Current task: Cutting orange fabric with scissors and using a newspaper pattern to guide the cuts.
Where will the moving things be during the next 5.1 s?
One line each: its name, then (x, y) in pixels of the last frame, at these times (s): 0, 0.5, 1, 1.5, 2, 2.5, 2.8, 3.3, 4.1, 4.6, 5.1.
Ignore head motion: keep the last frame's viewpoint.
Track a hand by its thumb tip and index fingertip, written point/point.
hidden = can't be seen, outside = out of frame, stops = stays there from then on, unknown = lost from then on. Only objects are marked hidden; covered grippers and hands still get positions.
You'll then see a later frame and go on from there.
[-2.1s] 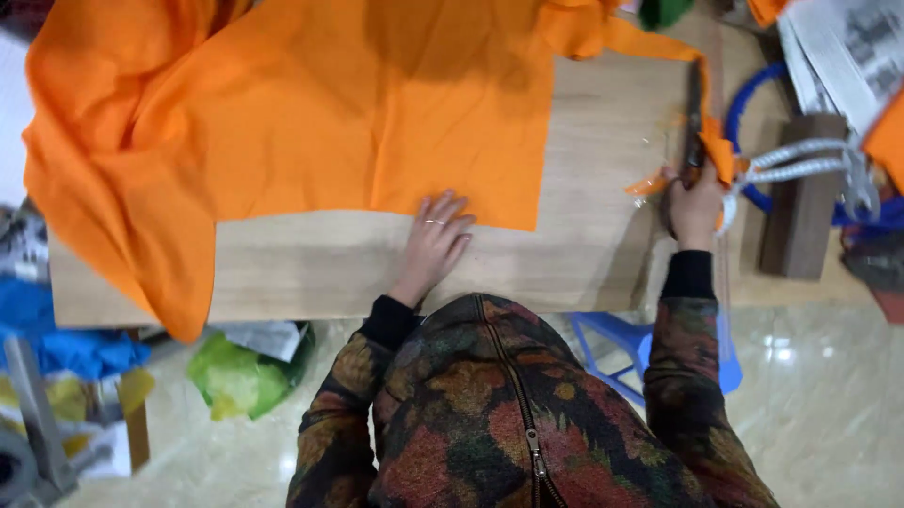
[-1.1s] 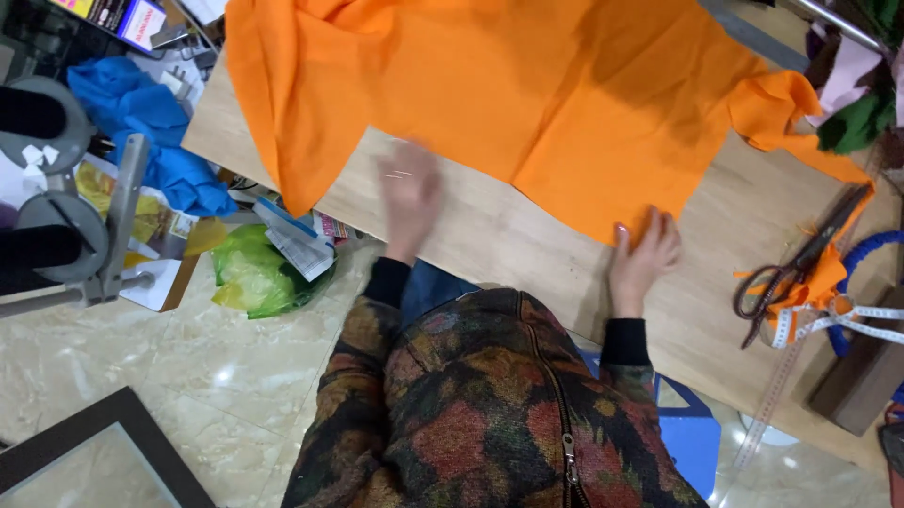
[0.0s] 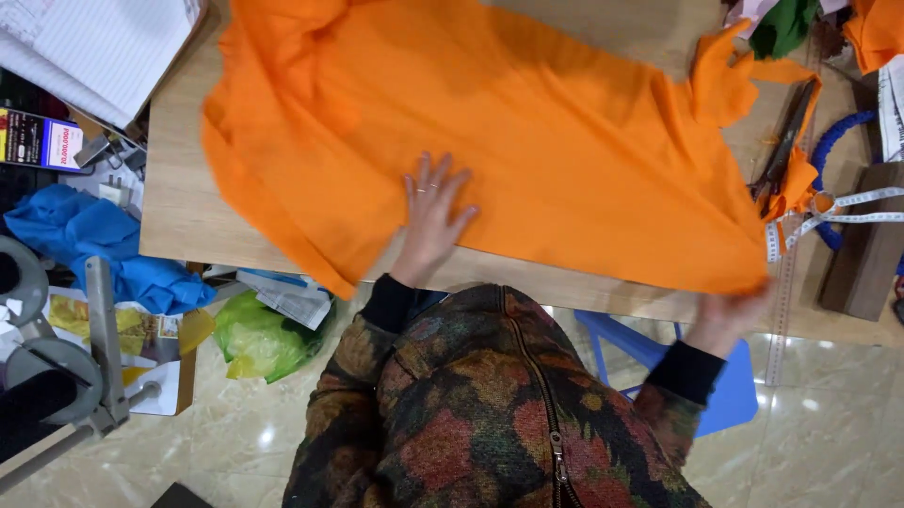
large orange fabric: (466, 148) (491, 163) (452, 142) (448, 149) (446, 154) (427, 152) (429, 139) (459, 133) (463, 127) (527, 125) (464, 100)
left hand: (471, 201)/(464, 170) (331, 162)/(286, 137) (435, 182)/(450, 181) (420, 203)/(403, 197) (407, 201)/(406, 198) (519, 245)/(544, 233) (347, 224)/(371, 224) (360, 144)/(363, 124) (587, 251)/(595, 242) (549, 217)/(562, 202) (373, 129)/(373, 92)
right hand: (769, 267)/(761, 235) (842, 316)/(832, 279) (456, 266)/(452, 238) (446, 296)/(430, 276) (442, 302)/(426, 283) (405, 288)/(393, 264) (430, 270)/(418, 239) (479, 246)/(477, 204) (556, 236)/(574, 195) (803, 309)/(796, 278) (786, 287)/(761, 294)

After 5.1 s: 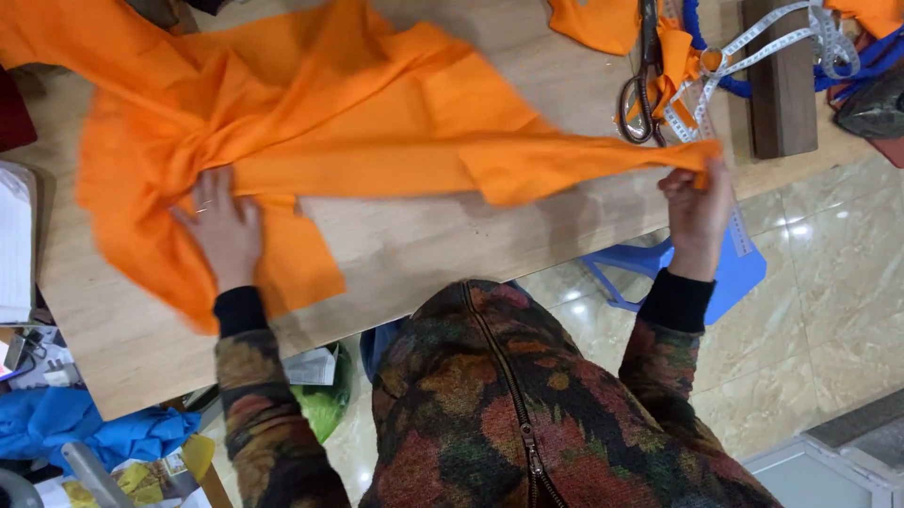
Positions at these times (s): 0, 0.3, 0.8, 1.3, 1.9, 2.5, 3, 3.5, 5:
large orange fabric: (304, 141) (281, 155) (280, 171) (313, 160) (321, 121) (315, 105) (307, 123) (176, 144) (179, 162)
newspaper pattern: hidden hidden outside outside outside outside outside hidden (452, 147)
left hand: (251, 202)/(231, 169) (221, 244)/(196, 211) (348, 167)/(332, 139) (349, 155)/(324, 126) (355, 152)/(313, 119) (343, 121)/(295, 101) (488, 164)/(476, 122) (231, 130)/(187, 111) (364, 205)/(358, 198)
right hand: (701, 162)/(682, 179) (618, 176)/(622, 164) (502, 153)/(503, 147) (660, 43)/(671, 46) (627, 43)/(633, 44) outside outside unknown

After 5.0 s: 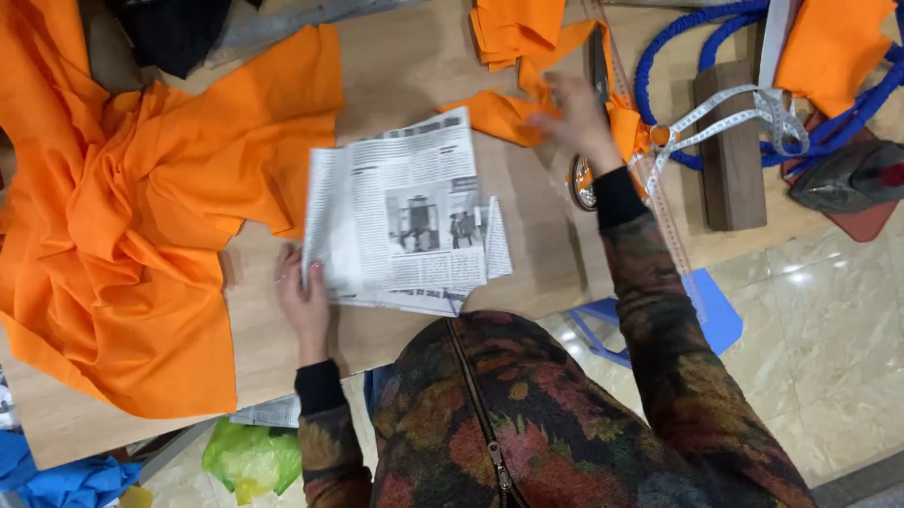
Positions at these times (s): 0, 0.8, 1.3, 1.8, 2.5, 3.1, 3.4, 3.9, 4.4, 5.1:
newspaper pattern: (403, 212) (442, 154) stops
orange fabric scraps: (530, 106) (611, 142) (638, 66) (578, 76) (502, 137) (437, 188) (393, 247) (324, 333) (219, 411) (236, 398)
left hand: (314, 263)/(311, 255) (373, 215)/(364, 219) (373, 217)/(364, 216) (375, 217)/(342, 201) (387, 229)/(362, 215) (422, 263)/(429, 253) (391, 280)/(400, 284) (281, 381)/(285, 349) (210, 420)/(200, 424) (275, 334)/(251, 321)
right hand: (531, 114)/(539, 78) (631, 151)/(638, 132) (684, 64)/(681, 45) (611, 54)/(605, 44) (521, 13)/outside (438, 182)/(421, 179) (399, 267)/(400, 264) (311, 363)/(304, 358) (297, 436)/(267, 430) (457, 283)/(475, 251)

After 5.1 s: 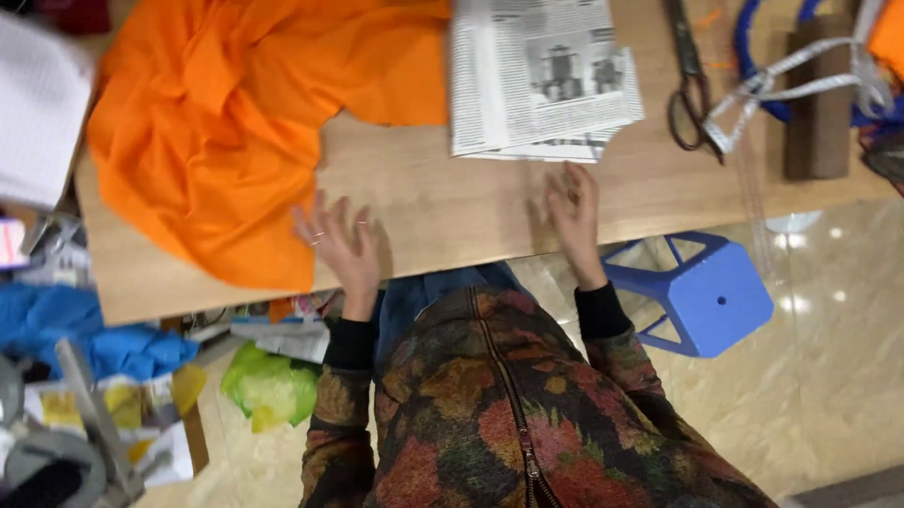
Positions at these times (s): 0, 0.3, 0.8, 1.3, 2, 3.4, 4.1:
newspaper pattern: (537, 78) (537, 78) (542, 64) (501, 46) (523, 92) (467, 165) (473, 161)
left hand: (365, 218)/(346, 201) (501, 172)/(497, 140) (514, 124)/(526, 108) (488, 109)/(482, 97) (457, 185)/(443, 176) (468, 102)/(444, 76) (462, 106)/(451, 70)
right hand: (545, 195)/(566, 165) (625, 159)/(639, 142) (627, 132)/(641, 109) (612, 116)/(634, 85) (535, 169)/(535, 134) (531, 182)/(531, 173) (532, 181)/(532, 169)

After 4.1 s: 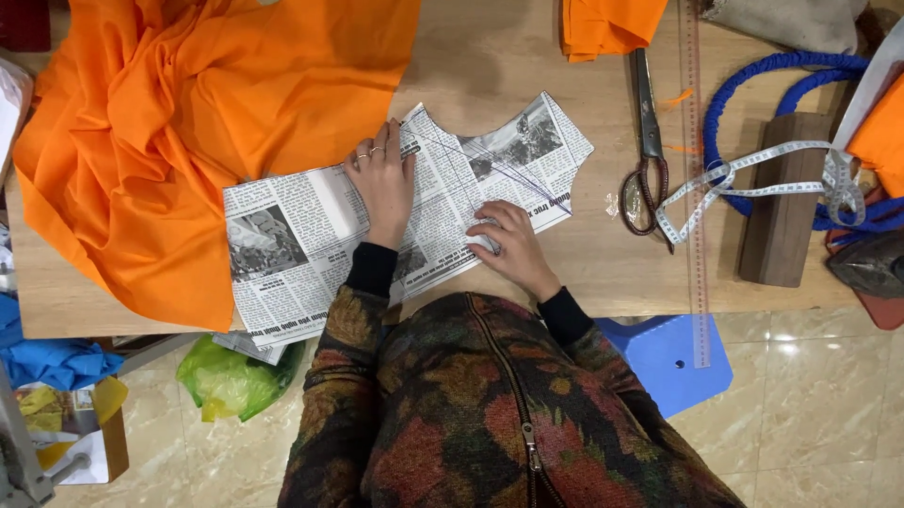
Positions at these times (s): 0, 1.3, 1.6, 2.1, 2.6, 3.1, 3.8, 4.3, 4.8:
newspaper pattern: (410, 219) (432, 247) (405, 257) (264, 311) (390, 229) (454, 213) (423, 216) (394, 207) (377, 219)
left hand: (409, 157)/(396, 125) (260, 263)/(254, 263) (126, 329)/(81, 334) outside unknown
right hand: (468, 247)/(468, 235) (543, 261)/(556, 222) (504, 244)/(497, 223) (482, 316)/(487, 294) (567, 344)/(557, 308) (572, 305)/(563, 305) (621, 299)/(627, 274) (633, 273)/(647, 255) (646, 217)/(667, 185)

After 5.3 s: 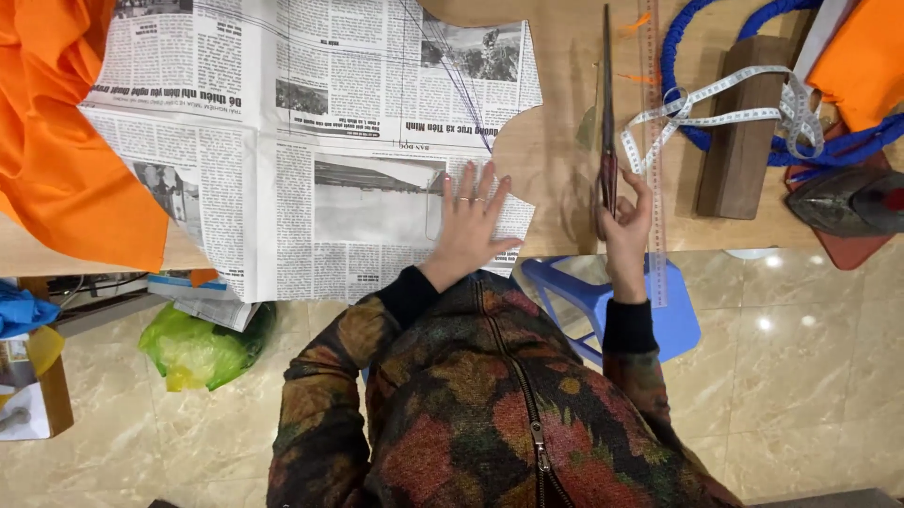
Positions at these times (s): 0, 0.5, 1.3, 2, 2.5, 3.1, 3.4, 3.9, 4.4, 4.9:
large tailor's scissors: (607, 148) (584, 233) (529, 256) (522, 246) (522, 246) (520, 243) (520, 242) (512, 227) (508, 217) (496, 204)
left hand: (527, 244)/(511, 179) (507, 256)/(517, 207) (466, 218)/(474, 190) (454, 219)/(457, 193) (448, 219)/(452, 195) (447, 219)/(453, 198) (448, 221)/(455, 203) stops
right hand: (600, 204)/(629, 170) (608, 241)/(561, 251) (553, 267)/(519, 259) (546, 255)/(518, 250) (541, 254)/(517, 251) (530, 257)/(518, 247) (530, 258)/(519, 245) (525, 240)/(510, 232) (523, 233)/(505, 230) (514, 213)/(498, 220)

